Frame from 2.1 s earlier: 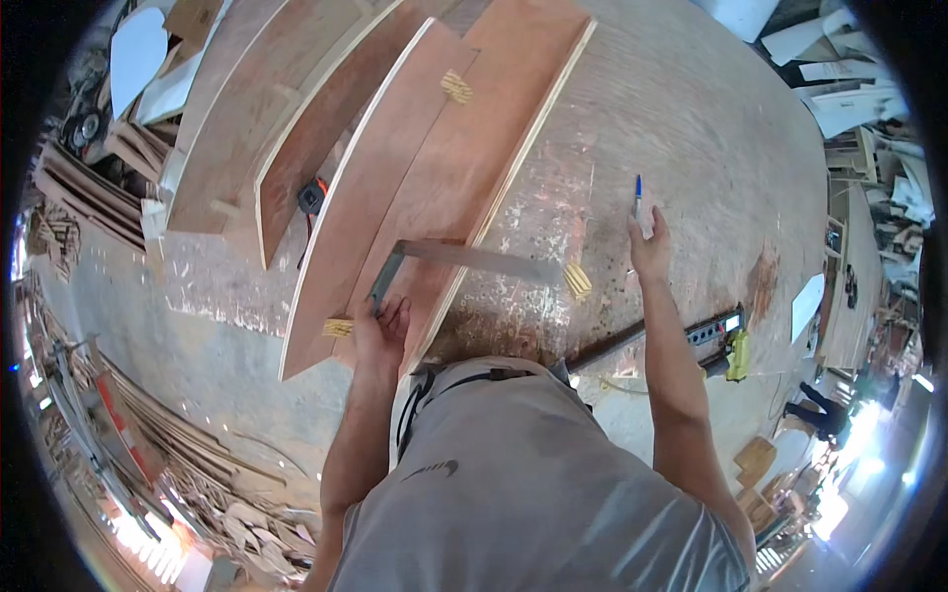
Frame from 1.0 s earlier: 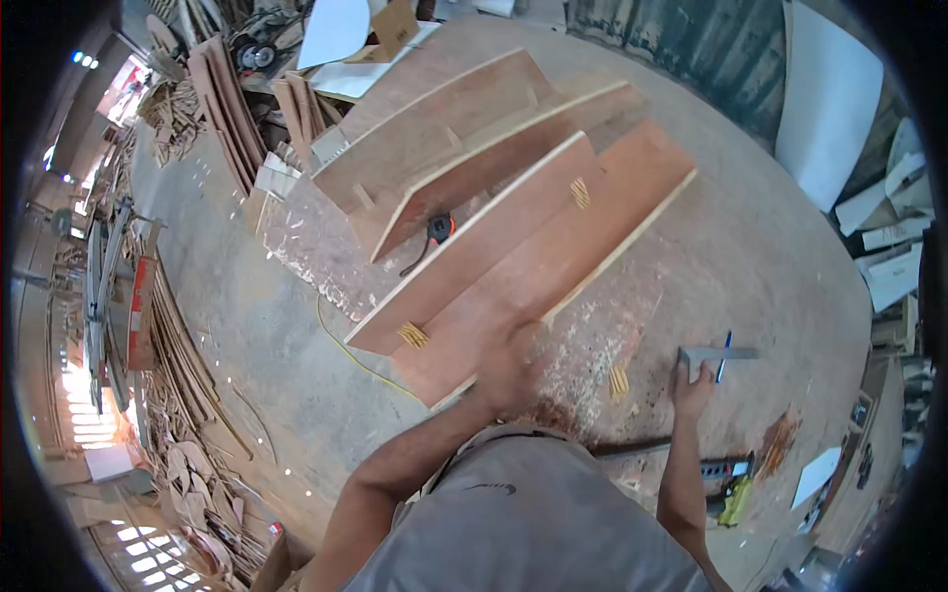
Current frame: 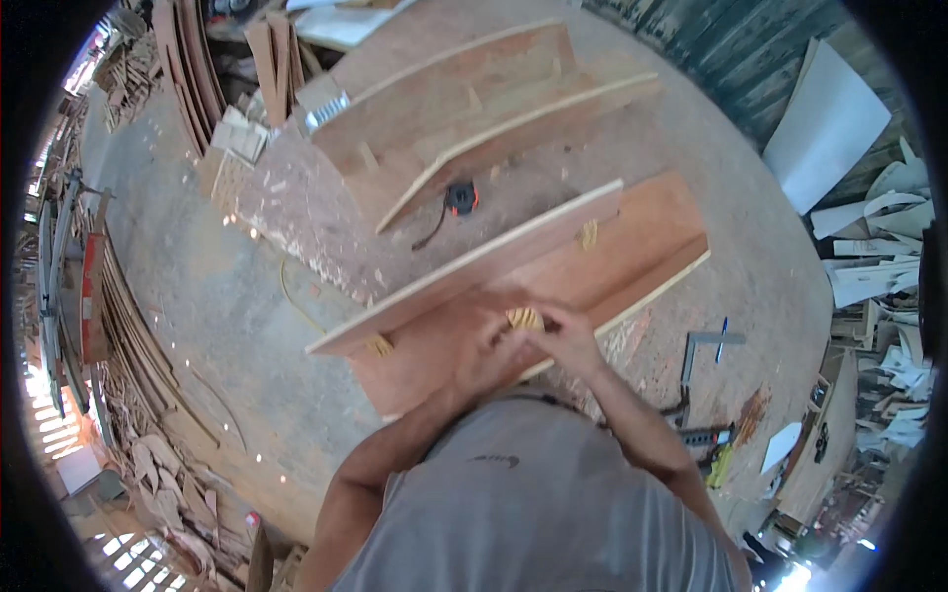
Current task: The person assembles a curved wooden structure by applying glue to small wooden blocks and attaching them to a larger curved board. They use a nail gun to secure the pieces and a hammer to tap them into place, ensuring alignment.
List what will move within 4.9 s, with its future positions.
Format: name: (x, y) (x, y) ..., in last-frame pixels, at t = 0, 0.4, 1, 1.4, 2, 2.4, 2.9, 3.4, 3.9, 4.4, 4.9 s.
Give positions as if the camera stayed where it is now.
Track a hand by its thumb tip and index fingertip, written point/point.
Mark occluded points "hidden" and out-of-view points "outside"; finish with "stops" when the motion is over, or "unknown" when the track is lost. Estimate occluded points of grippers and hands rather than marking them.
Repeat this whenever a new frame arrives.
small striped wooden block: (524, 318) (483, 304) (472, 289) (470, 291) (487, 287) (494, 284) (492, 283) (489, 284) (489, 284) (484, 285) (454, 278)
curved plywood assembly: (518, 292) (518, 292) (551, 291) (550, 293) (526, 306) stops
left hand: (530, 344)/(533, 322) (481, 314)/(480, 304) (474, 297)/(464, 301) (473, 300)/(463, 306) (488, 297)/(476, 300) (494, 297)/(483, 300) (489, 298)/(481, 296) (488, 297)/(481, 296) (486, 297)/(477, 296) (484, 296)/(475, 296) (448, 285)/(449, 299)
right hand: (525, 336)/(525, 306) (538, 322)/(543, 302) (540, 327)/(546, 320) (540, 330)/(546, 323) (522, 308)/(524, 304) (495, 290)/(497, 282) (489, 292)/(495, 283) (489, 295)/(494, 285) (487, 293)/(489, 284) (603, 318)/(608, 305) (676, 475)/(674, 483)

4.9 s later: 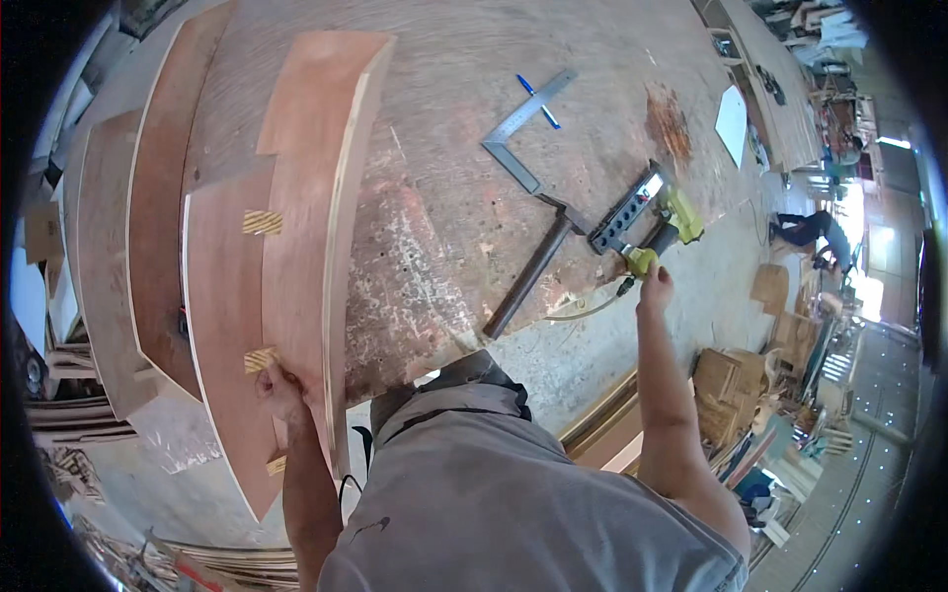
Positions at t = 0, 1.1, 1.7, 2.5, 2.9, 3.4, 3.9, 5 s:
small striped wooden block: (261, 360) (249, 368) (249, 368) (357, 364) stops
curved plywood assembly: (289, 274) (289, 274) (371, 321) stops
green pneumatic nail gun: (662, 222) (543, 414) (511, 531) (422, 405) (421, 395) (422, 391) (423, 390) (429, 413)
left hand: (270, 360)/(283, 366) (230, 451)/(215, 449) (339, 462)/(332, 446) (282, 390)/(335, 355) (289, 378)/(327, 357) (291, 378)/(316, 359) (295, 379)/(316, 360) (293, 351)/(319, 343)
right hand: (651, 261)/(658, 266) (537, 436)/(558, 393) (491, 549)/(511, 508) (396, 436)/(407, 418) (395, 425)/(405, 407) (397, 423)/(406, 408) (394, 424)/(405, 403) (404, 442)/(412, 425)

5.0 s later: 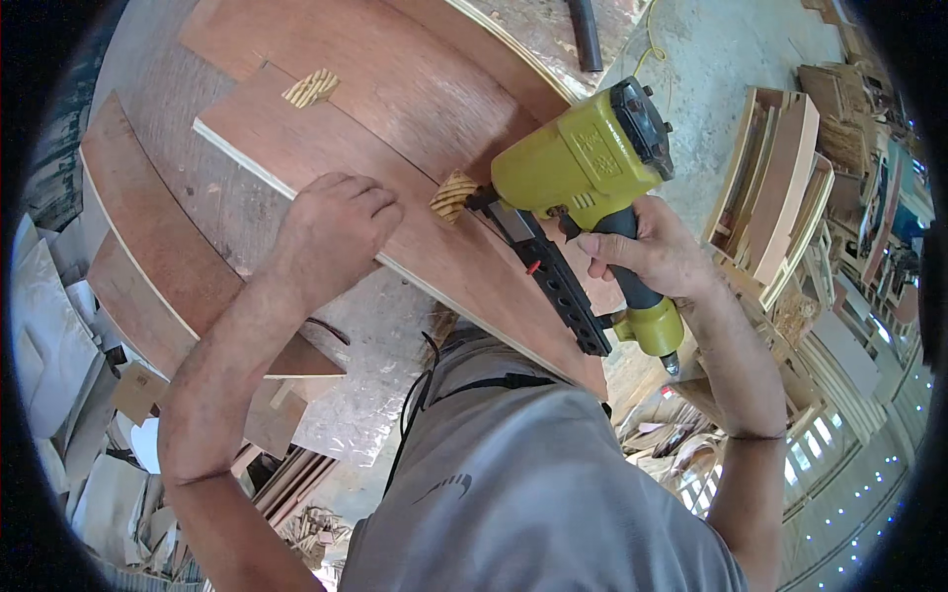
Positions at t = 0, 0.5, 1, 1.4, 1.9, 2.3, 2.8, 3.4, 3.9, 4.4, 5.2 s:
small striped wooden block: (453, 195) (453, 195) (453, 195) (453, 195) (453, 195) (453, 195) (453, 195) (453, 195) (462, 245) hidden hidden
curved plywood assembly: (437, 155) (432, 160) (436, 164) (438, 160) (432, 159) (433, 158) (451, 156) (452, 136) (439, 172) (521, 214) (444, 80)
green pneumatic nail gun: (585, 185) (576, 180) (575, 179) (574, 174) (569, 165) (567, 164) (703, 253) (766, 387) (704, 355) (683, 369) (715, 361)
left hand: (374, 243)/(394, 209) (384, 228)/(390, 212) (377, 231)/(394, 212) (372, 233)/(393, 213) (370, 233)/(396, 211) (373, 231)/(397, 210) (380, 255)/(400, 219) (410, 257)/(389, 219) (422, 290)/(430, 277) (604, 230)/(520, 141) (308, 19)/(234, 11)
right hand: (581, 246)/(576, 222) (574, 240)/(570, 215) (573, 240)/(568, 213) (570, 236)/(564, 216) (568, 229)/(566, 213) (561, 227)/(560, 211) (684, 313)/(688, 261) (763, 397)/(768, 380) (698, 355)/(700, 349) (673, 365)/(674, 361) (698, 366)/(704, 360)

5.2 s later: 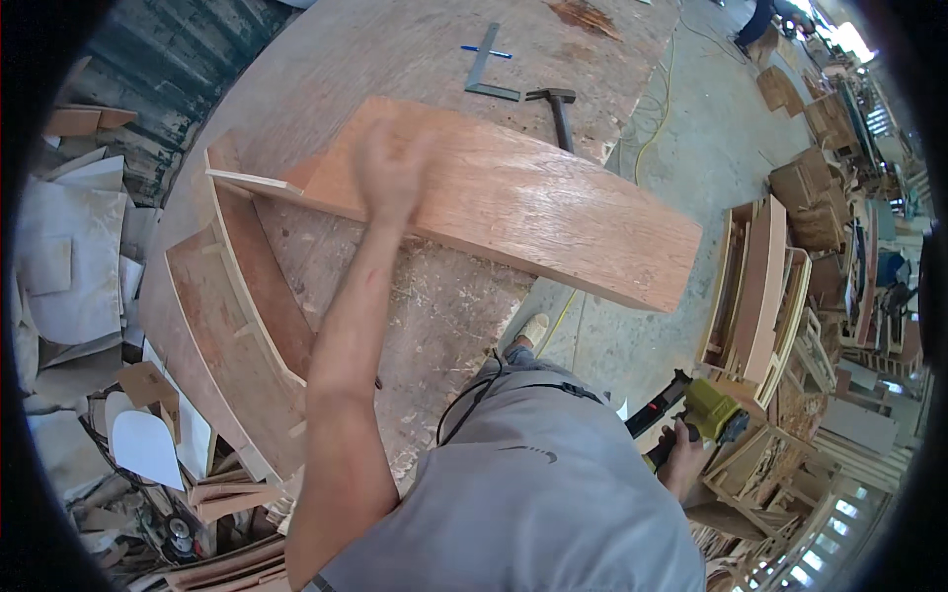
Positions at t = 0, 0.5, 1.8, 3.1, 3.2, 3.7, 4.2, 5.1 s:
green pneumatic nail gun: (696, 414) (720, 351) (571, 343) (568, 352) (568, 348) (562, 350) (556, 335) (578, 317)
left hand: (431, 140)/(392, 119) (394, 215)/(369, 207) (518, 280)/(538, 294) (514, 275)/(533, 291) (516, 271)/(535, 289) (507, 274)/(528, 285) (507, 275)/(527, 284) (522, 264)/(543, 268)
right hand: (680, 420)/(687, 418) (706, 360)/(713, 357) (515, 374)/(540, 366) (508, 364)/(536, 358) (508, 362)/(538, 356) (504, 368)/(518, 381) (496, 350)/(511, 368) (522, 339)/(550, 342)

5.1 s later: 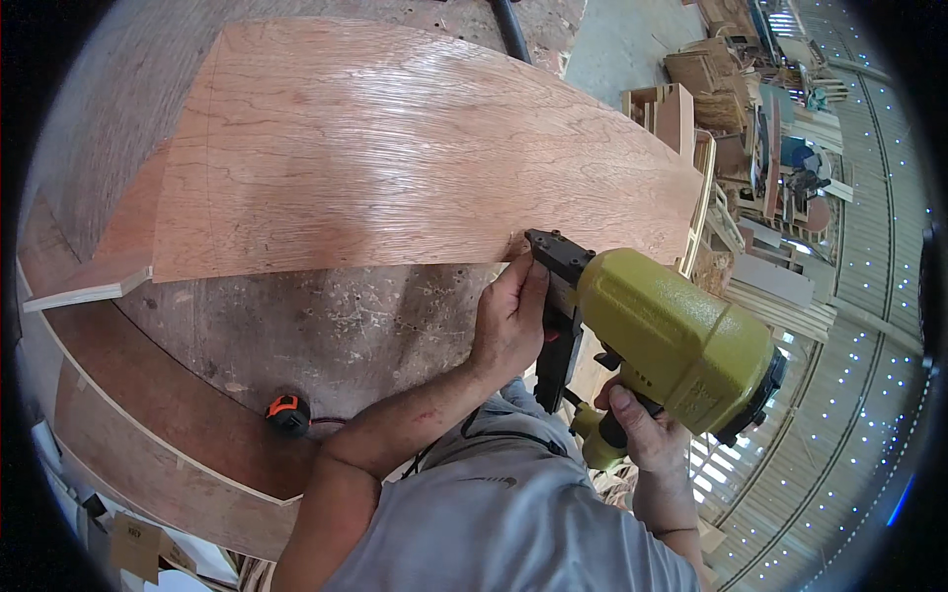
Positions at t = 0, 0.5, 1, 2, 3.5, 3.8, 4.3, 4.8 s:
curved plywood assembly: (412, 155) (412, 155) (412, 155) (444, 143) (477, 155) stops
green pneumatic nail gun: (656, 348) (661, 339) (699, 376) (703, 239) hidden hidden hidden hidden
left hand: (541, 266)/(560, 260) (538, 264)/(557, 263) (260, 280)/(230, 246) (205, 112)/(181, 220) (587, 129)/(581, 116) (585, 129)/(581, 117) (580, 128)/(575, 119) (579, 149)/(572, 134)
right hand: (609, 396)/(615, 369) (615, 389)/(623, 360) (663, 407)/(670, 389) (675, 246)/(672, 238) unknown

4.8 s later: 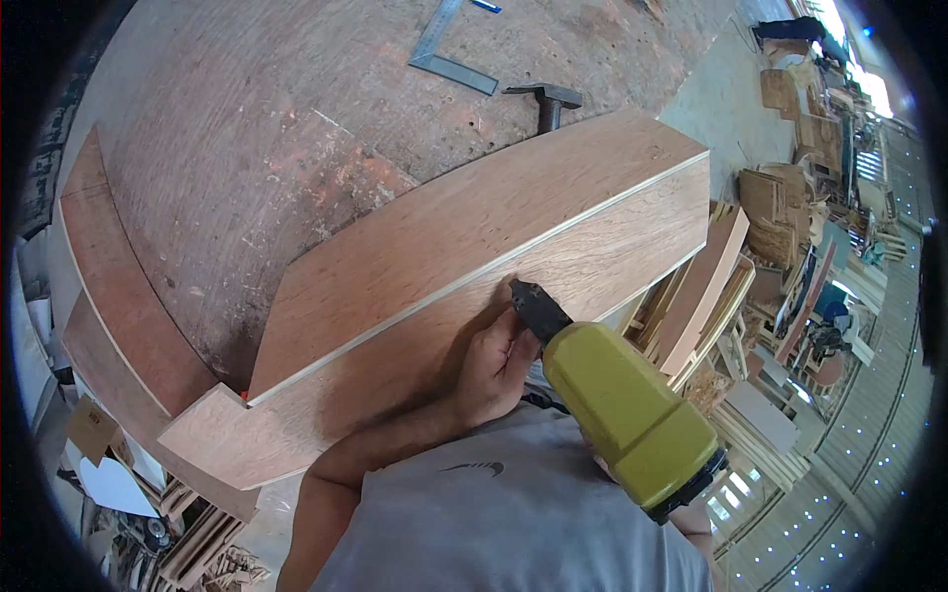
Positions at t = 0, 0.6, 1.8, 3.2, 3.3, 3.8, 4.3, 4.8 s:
curved plywood assembly: (459, 284) (459, 284) (459, 284) (446, 288) (447, 295) (436, 315) (425, 331) (415, 350)
dark claw hammer: (548, 111) (548, 111) (548, 111) (548, 111) (544, 118) (448, 14) (434, 37) (652, 227)
left hand: (537, 330)/(544, 306) (531, 326)/(544, 300) (529, 329)/(542, 303) (402, 309)/(380, 293) (407, 308)/(384, 294) (404, 311)/(378, 305) (403, 309)/(379, 304) (470, 312)/(393, 295)

